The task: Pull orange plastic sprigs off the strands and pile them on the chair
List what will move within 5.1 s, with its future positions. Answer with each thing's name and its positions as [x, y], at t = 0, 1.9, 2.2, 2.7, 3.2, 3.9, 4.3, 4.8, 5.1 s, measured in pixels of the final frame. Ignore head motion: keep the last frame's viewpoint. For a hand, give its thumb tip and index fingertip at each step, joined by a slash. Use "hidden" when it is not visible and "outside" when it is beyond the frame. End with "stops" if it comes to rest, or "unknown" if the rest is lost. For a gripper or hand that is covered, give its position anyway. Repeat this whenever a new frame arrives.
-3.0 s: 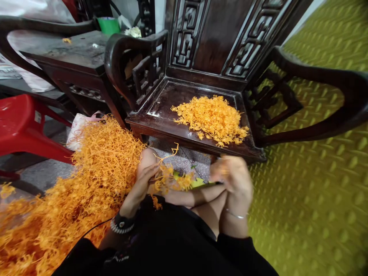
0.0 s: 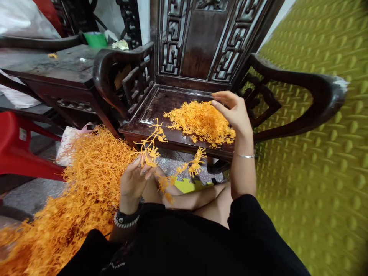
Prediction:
orange plastic strand with sprigs: [164, 159] [160, 186] [168, 179] [179, 182] [156, 178] [161, 165] [167, 168] [170, 176] [171, 181]
left hand: [140, 159]/[141, 165] [137, 174]/[136, 194] [151, 163]/[152, 181] [165, 167]/[164, 187] [137, 159]/[138, 180] [138, 150]/[139, 164] [143, 155]/[145, 167] [155, 165]/[155, 178] [157, 173]/[149, 192]

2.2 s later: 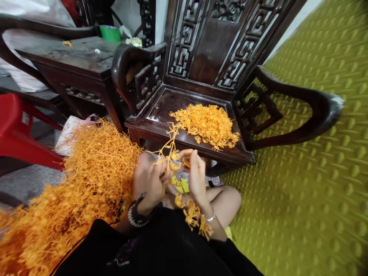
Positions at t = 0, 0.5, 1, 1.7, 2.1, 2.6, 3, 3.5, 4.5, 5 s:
orange plastic strand with sprigs: [177, 172] [187, 177] [164, 171] [171, 159] [174, 163] [176, 171] [177, 176] [181, 198] [168, 183] [175, 166]
left hand: [163, 156]/[161, 174] [175, 162]/[171, 181] [149, 152]/[147, 171] [150, 143]/[151, 157] [152, 149]/[154, 160] [163, 159]/[163, 172] [164, 167]/[154, 185] [142, 175]/[136, 201] [127, 166]/[129, 184] [144, 153]/[143, 166]
right hand: [191, 151]/[177, 157] [215, 145]/[206, 166] [248, 96]/[243, 108] [238, 124]/[214, 121] [223, 151]/[200, 140] [205, 148]/[200, 147] [218, 150]/[214, 166] [278, 174]/[252, 197] [240, 96]/[231, 115] [198, 114]/[202, 117]

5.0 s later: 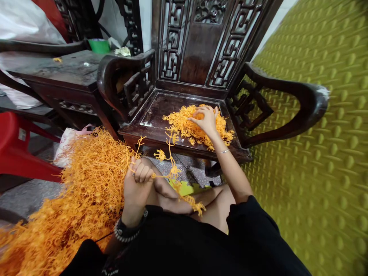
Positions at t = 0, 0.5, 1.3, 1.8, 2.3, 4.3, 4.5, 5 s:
orange plastic strand with sprigs: [167, 170] [169, 171] [165, 175] [165, 172] [162, 176] [164, 189] [172, 177] [162, 168]
left hand: [135, 160]/[133, 173] [141, 160]/[140, 173] [136, 164]/[132, 175] [140, 160]/[134, 168] [143, 167]/[136, 173] [148, 178]/[144, 180] [145, 172]/[142, 173] [133, 161]/[129, 164]
right hand: [189, 116]/[194, 118] [175, 143]/[179, 150] [198, 105]/[198, 107] [187, 137]/[158, 149] [192, 180]/[159, 159] unknown

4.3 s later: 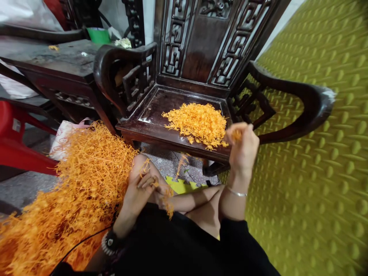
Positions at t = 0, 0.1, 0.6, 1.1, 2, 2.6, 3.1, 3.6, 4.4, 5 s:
orange plastic strand with sprigs: [160, 186] [169, 175] [159, 166] [157, 171] [165, 179] [169, 200] [166, 192] [164, 184] [144, 177] [165, 173]
bunch of orange plastic sprigs: hidden hidden hidden hidden hidden hidden [178, 174] [214, 186] [342, 229] [179, 174]
left hand: [144, 175]/[140, 176] [142, 168]/[139, 170] [129, 157]/[125, 160] [119, 158]/[125, 151] [172, 177]/[174, 169] [167, 177]/[159, 194] unknown

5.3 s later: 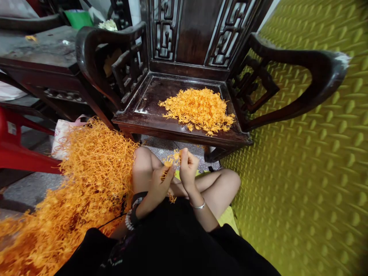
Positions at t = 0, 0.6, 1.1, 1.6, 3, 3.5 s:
orange plastic strand with sprigs: [168, 167] [165, 172] [156, 153] [159, 147] [133, 172] [32, 132]
bunch of orange plastic sprigs: [203, 150] [271, 112] [202, 94] hidden hidden hidden
left hand: [176, 165]/[172, 178] [171, 172]/[165, 186] [140, 141]/[165, 145] [166, 148]/[163, 144] [134, 150]/[129, 157] [50, 128]/[62, 121]
right hand: [183, 149]/[186, 164] [306, 97]/[273, 119] [196, 96]/[200, 89] [149, 156]/[149, 129] [348, 164]/[286, 167] [245, 81]/[224, 103]

